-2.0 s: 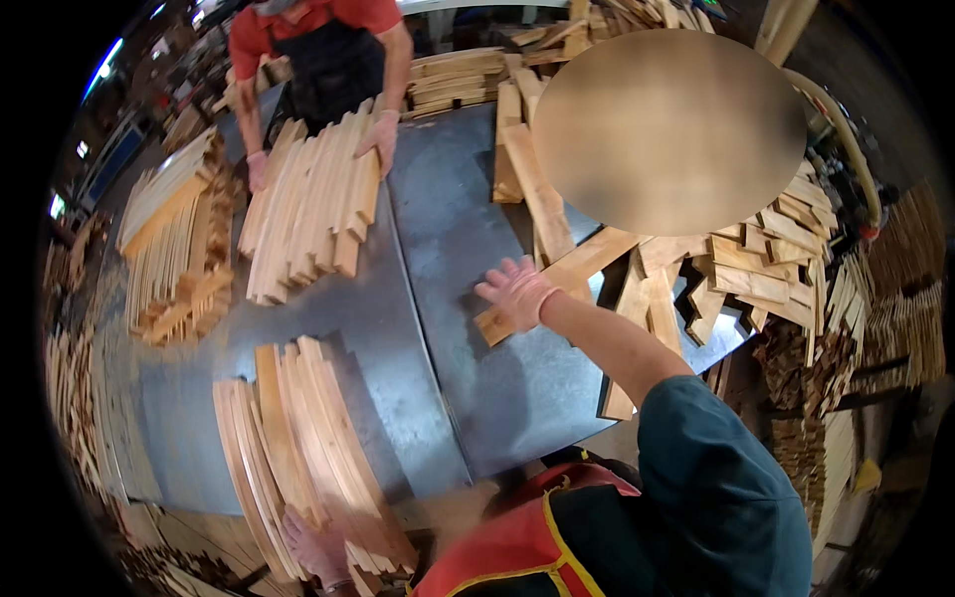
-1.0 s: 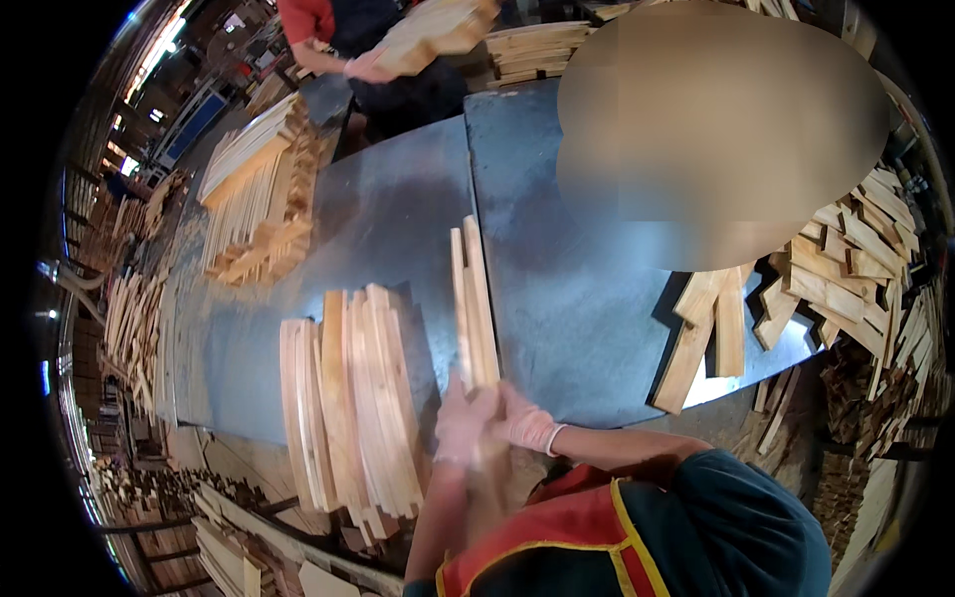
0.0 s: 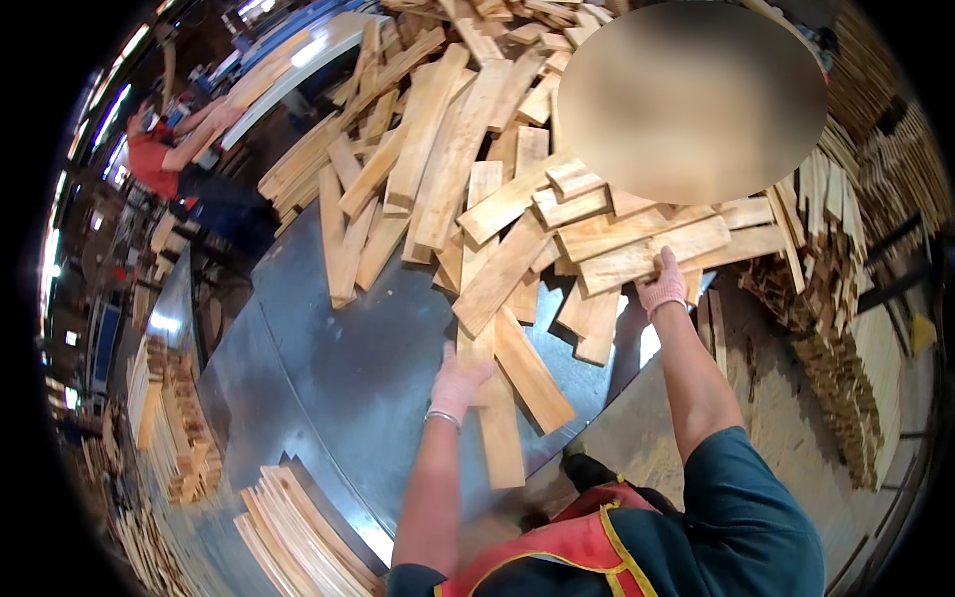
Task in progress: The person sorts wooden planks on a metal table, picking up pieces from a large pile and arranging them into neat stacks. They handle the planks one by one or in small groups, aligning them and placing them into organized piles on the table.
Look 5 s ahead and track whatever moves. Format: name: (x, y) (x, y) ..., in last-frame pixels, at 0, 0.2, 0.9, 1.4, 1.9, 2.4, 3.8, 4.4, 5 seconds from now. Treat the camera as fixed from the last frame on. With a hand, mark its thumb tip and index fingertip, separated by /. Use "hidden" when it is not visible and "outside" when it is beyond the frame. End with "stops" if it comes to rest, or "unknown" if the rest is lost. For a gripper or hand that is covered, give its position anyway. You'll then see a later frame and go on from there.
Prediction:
bunch of long wooden planks: (492, 396) (480, 407) (373, 490) (338, 498) (330, 527) (330, 527) hidden hidden hidden
tan wooden plank: (654, 254) (646, 262) (444, 441) (444, 441) (444, 441) (405, 434) hidden hidden hidden
golden wooden plank: (533, 373) (533, 373) (533, 373) (533, 373) (533, 373) (416, 451) hidden hidden hidden
pair of wooden planks: hidden hidden hidden hidden (608, 299) (547, 261) hidden hidden hidden
pale wooden plank: hidden hidden hidden hidden hidden hidden (541, 178) (540, 219) (395, 345)
pale wide wooden plank: hidden hidden hidden hidden hidden hidden (588, 172) (575, 203) (439, 334)
bunch of light wooden planks: hidden hidden hidden hidden hidden hidden (701, 199) (724, 220) (560, 238)
left hand: (488, 370)/(460, 353) (478, 401)/(477, 392) (422, 538)/(408, 528) (387, 521)/(343, 509) (440, 509)/(394, 498) (431, 495)/(401, 479) (434, 442)/(391, 400) (545, 308)/(511, 263) (495, 458)/(482, 448)
right hand: (662, 248)/(654, 253) (648, 261)/(644, 259) (430, 524)/(423, 487) (434, 544)/(416, 517) (620, 272)/(629, 269) (564, 227)/(550, 233) (675, 274)/(672, 277) (710, 230)/(697, 229) (517, 314)/(531, 286)

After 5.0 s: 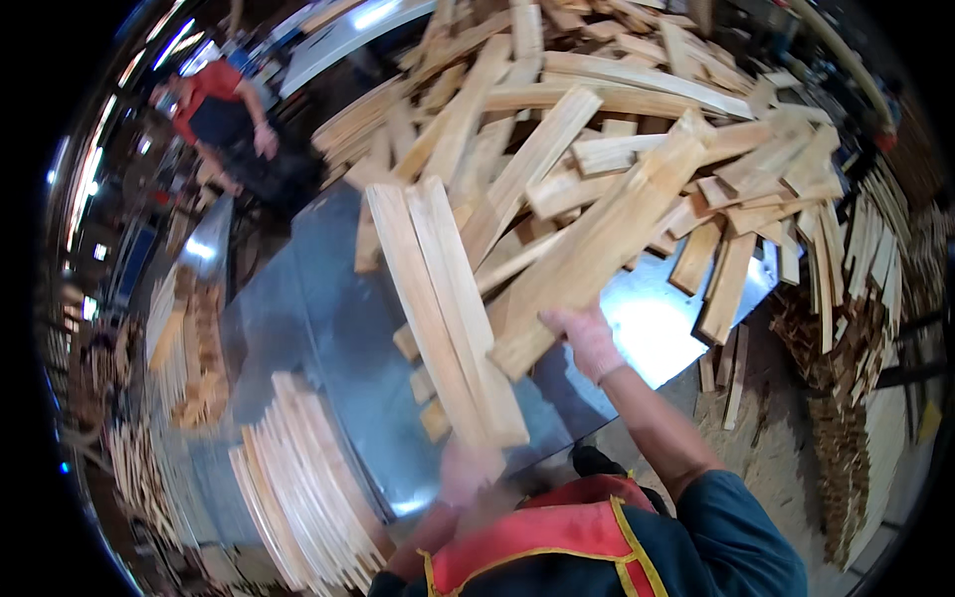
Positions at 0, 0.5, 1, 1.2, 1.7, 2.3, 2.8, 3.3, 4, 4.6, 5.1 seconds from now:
pale wooden plank: (421, 313) (338, 430) (327, 450) (327, 450) (327, 450) (327, 450) hidden hidden hidden hidden hidden
pale wide wooden plank: (466, 313) (457, 300) (426, 324) (430, 327) (326, 435) (319, 449) (319, 449) (319, 449) hidden hidden hidden
bunch of light wooden planks: (604, 246) (567, 240) (516, 223) (450, 218) (428, 239) (402, 263) (384, 417) (334, 414) (350, 421) stops
knotted brown plank: hidden hidden hidden hidden hidden hidden hidden (359, 412) (388, 431) stops
bunch of yellowish planks: hidden hidden hidden hidden hidden hidden (503, 357) (498, 364) (522, 385) (448, 406) (431, 409)
left hand: (492, 445)/(481, 432) (386, 515)/(352, 504) (453, 340)/(409, 321) (438, 330)/(414, 319) (360, 470)/(331, 461) (409, 354)/(392, 330) (439, 533)/(399, 508) (408, 461)/(374, 435) (422, 418)/(442, 405) (451, 495)/(439, 467) (452, 510)/(419, 489)
right hand: (545, 312)/(566, 285) (533, 278)/(546, 267) (495, 292)/(529, 262) (462, 283)/(497, 236) (470, 279)/(480, 255) (433, 337)/(437, 315) (382, 425)/(385, 398) (516, 341)/(517, 333) (540, 392)/(553, 382) (449, 396)/(459, 375) (411, 429)/(421, 373)

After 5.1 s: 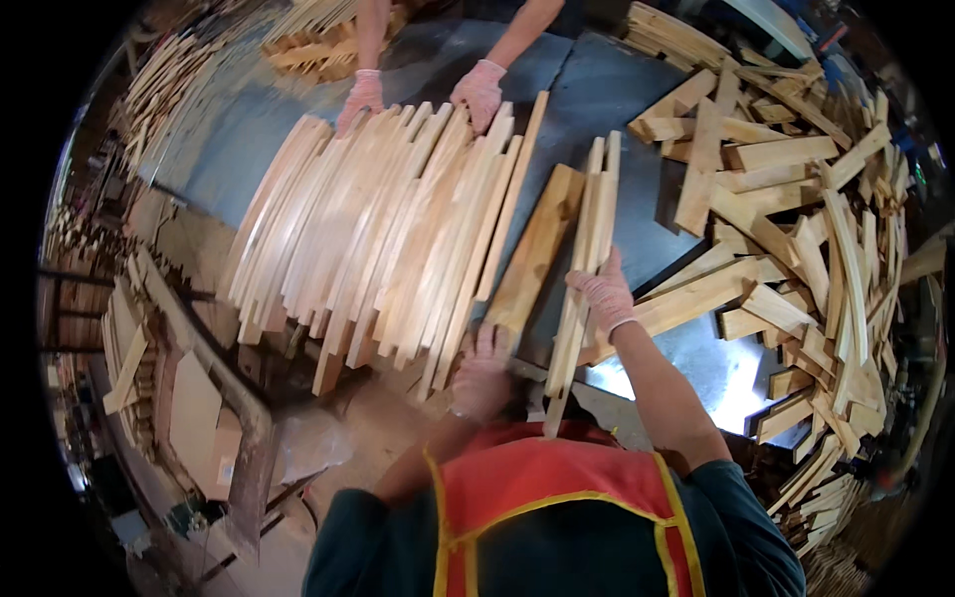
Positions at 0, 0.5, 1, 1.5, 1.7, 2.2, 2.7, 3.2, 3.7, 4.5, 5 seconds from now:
knotted brown plank: (533, 257) (525, 204) hidden hidden hidden hidden hidden hidden hidden hidden hidden
bunch of yellowish planks: (583, 276) (536, 224) (532, 250) (532, 250) (532, 250) hidden hidden hidden hidden hidden hidden
light tan wooden plank: (700, 164) (700, 164) (587, 231) (560, 248) (560, 248) hidden hidden hidden hidden hidden hidden
orange plank with dark knot: hidden (428, 242) (428, 242) (452, 252) (412, 245) (411, 245) (629, 243) (785, 413) (835, 543) hidden hidden
pair of tan planks: (679, 301) (679, 301) (679, 301) (655, 307) (633, 279) (559, 261) hidden hidden hidden hidden hidden
long wooden plank: hidden hidden hidden hidden hidden hidden hidden hidden hidden (707, 351) (606, 272)
left hand: (507, 369)/(499, 325) (507, 331)/(475, 281) (475, 362)/(459, 358) (386, 353)/(393, 346) (357, 344)/(367, 335) (371, 339)/(382, 325) (484, 337)/(497, 323) (682, 292)/(685, 265) (737, 340)/(765, 294) (666, 447)/(652, 395) (372, 316)/(359, 318)
right hand: (568, 275)/(608, 245) (643, 191)/(669, 160) (586, 284)/(587, 254) (669, 315)/(658, 277) (670, 317)/(667, 255) (563, 235)/(568, 241) (672, 319)/(719, 254) (757, 501)/(760, 495) (819, 548)/(820, 553) (691, 386)/(686, 361) (599, 239)/(600, 243)

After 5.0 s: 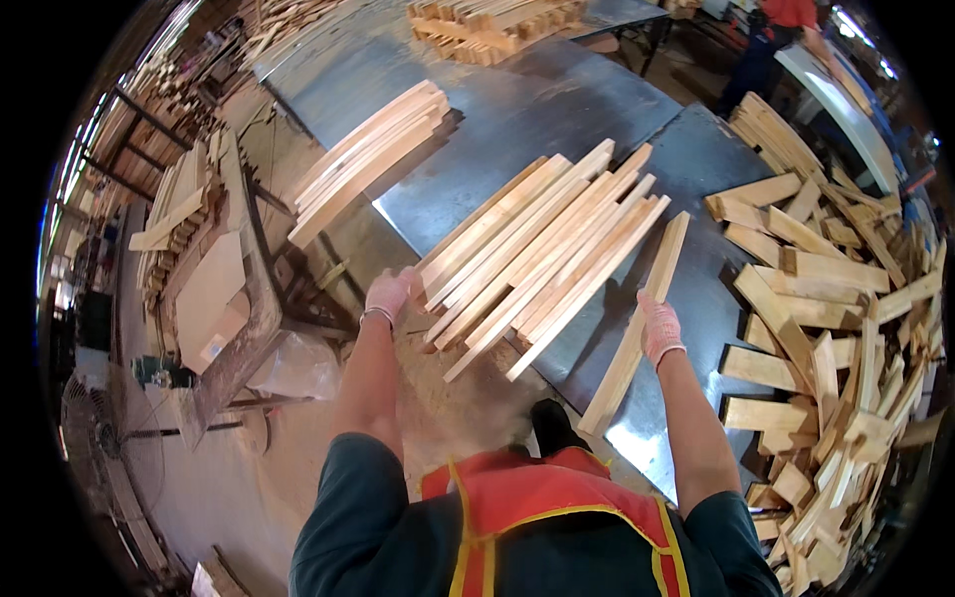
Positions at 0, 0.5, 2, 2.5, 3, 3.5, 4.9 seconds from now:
long wooden plank: (637, 324) (606, 291) hidden hidden hidden hidden hidden
bundle of aligned planks: (537, 257) (541, 256) (489, 193) (468, 195) (460, 172) (432, 176) (432, 176)
left hand: (414, 276)/(402, 273) (463, 222)/(463, 227) (436, 191)/(448, 166) (413, 194)/(421, 190) (435, 225)/(442, 207) (615, 367)/(638, 346) (568, 360)/(574, 362)
right hand: (641, 290)/(642, 296) (600, 286)/(614, 281) (543, 251)/(561, 225) (500, 210)/(513, 215) (536, 234)/(538, 235) (836, 501)/(829, 523) (684, 434)/(679, 434)

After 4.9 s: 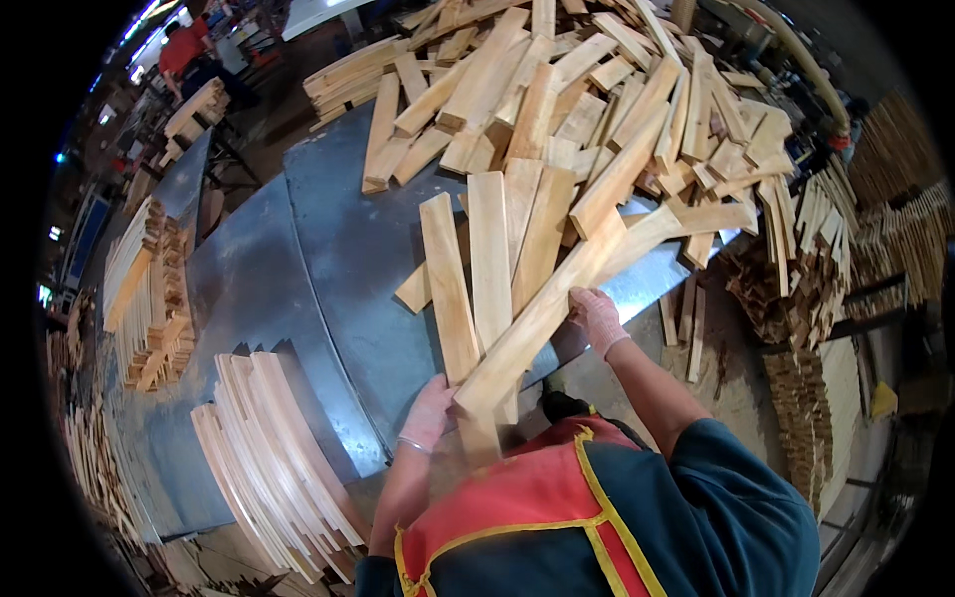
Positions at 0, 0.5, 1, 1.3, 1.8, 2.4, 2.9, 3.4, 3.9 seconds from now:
tan wooden plank: (454, 313) (313, 394) (309, 420) (309, 420) hidden hidden hidden hidden hidden
long yellowish plank: (540, 313) (539, 322) (481, 248) (422, 306) (304, 415) (299, 414) (299, 414) hidden hidden
whitish wooden plank: (491, 276) (491, 276) (491, 276) (491, 276) (491, 276) (412, 314) (328, 385) (316, 421) (316, 421)
short light plank: (619, 172) (619, 172) (539, 173) (528, 195) (533, 193) (450, 307) (338, 390) (328, 425) hidden
pair of long tan planks: (540, 239) (540, 239) (540, 239) (540, 239) (540, 239) (540, 239) (493, 272) (414, 261) (393, 326)
pale knotted plank: hidden hidden hidden hidden hidden hidden hidden (472, 267) (453, 285)
left hand: (464, 388)/(471, 380) (335, 474)/(312, 456) (493, 350)/(460, 303) (434, 382)/(408, 354) (358, 459)/(317, 449) (439, 386)/(428, 352) (365, 449)/(333, 436) (408, 357)/(362, 334) (422, 402)/(400, 374)
right hand: (575, 289)/(575, 293) (618, 273)/(603, 281) (530, 248)/(510, 240) (502, 294)/(504, 281) (558, 249)/(564, 239) (463, 344)/(464, 330) (499, 272)/(522, 242) (462, 289)/(478, 255) (472, 326)/(454, 307)

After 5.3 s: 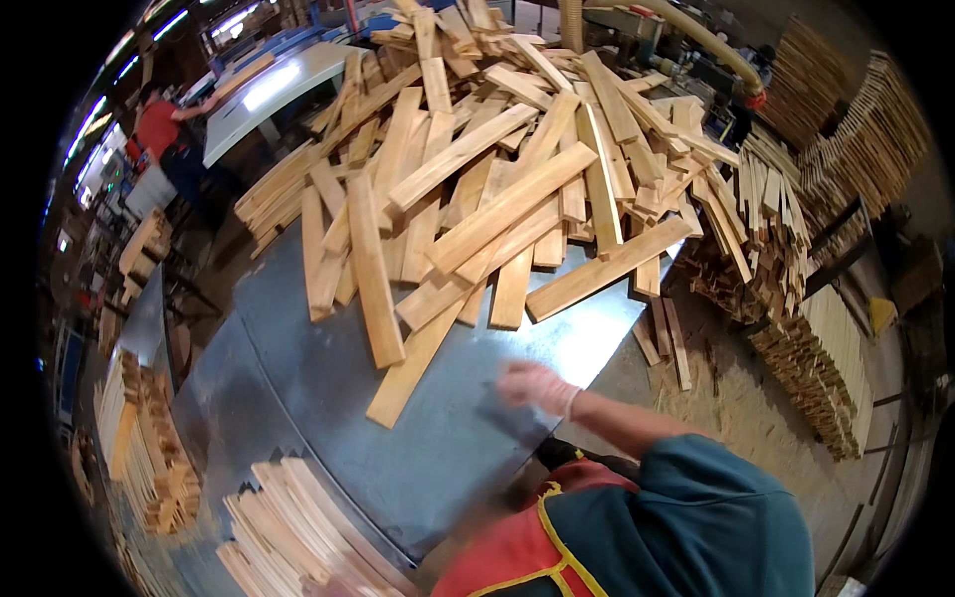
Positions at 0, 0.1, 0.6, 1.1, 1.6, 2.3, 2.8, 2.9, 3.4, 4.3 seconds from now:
tan wooden plank: (373, 269) (373, 269) (373, 265) (350, 448) (359, 476) (336, 525) (336, 525) (336, 525) hidden hidden
wide golden plank: (512, 206) (512, 206) (501, 223) (445, 373) (448, 318) (389, 411) (369, 506) (345, 505) (352, 521) (352, 521)
pair of light planks: hidden hidden hidden hidden (528, 261) (464, 329) (410, 367) (400, 351) (410, 459) hidden
long golden plank: (418, 358) (418, 358) (418, 358) (418, 358) (418, 358) (418, 358) (418, 358) (418, 358) (418, 358) (402, 488)
wide plank with round knot: hidden hidden hidden hidden hidden (461, 290) (461, 290) (461, 290) (461, 290) (404, 415)
left hand: (333, 560)/(309, 552) (337, 542)/(304, 532) (419, 353)/(389, 354) (422, 535)/(418, 521) (412, 536)/(385, 533) (436, 419)/(379, 414) (400, 516)/(380, 511) (381, 528)/(351, 520) (427, 504)/(383, 495) (438, 536)/(423, 531)
right hand: (502, 385)/(496, 371) (546, 315)/(544, 306) (525, 195)/(528, 198) (455, 360)/(454, 357) (412, 464)/(404, 448) (515, 363)/(479, 315) (487, 341)/(458, 299) (490, 343)/(457, 299) (519, 445)/(493, 420) (435, 453)/(423, 425)

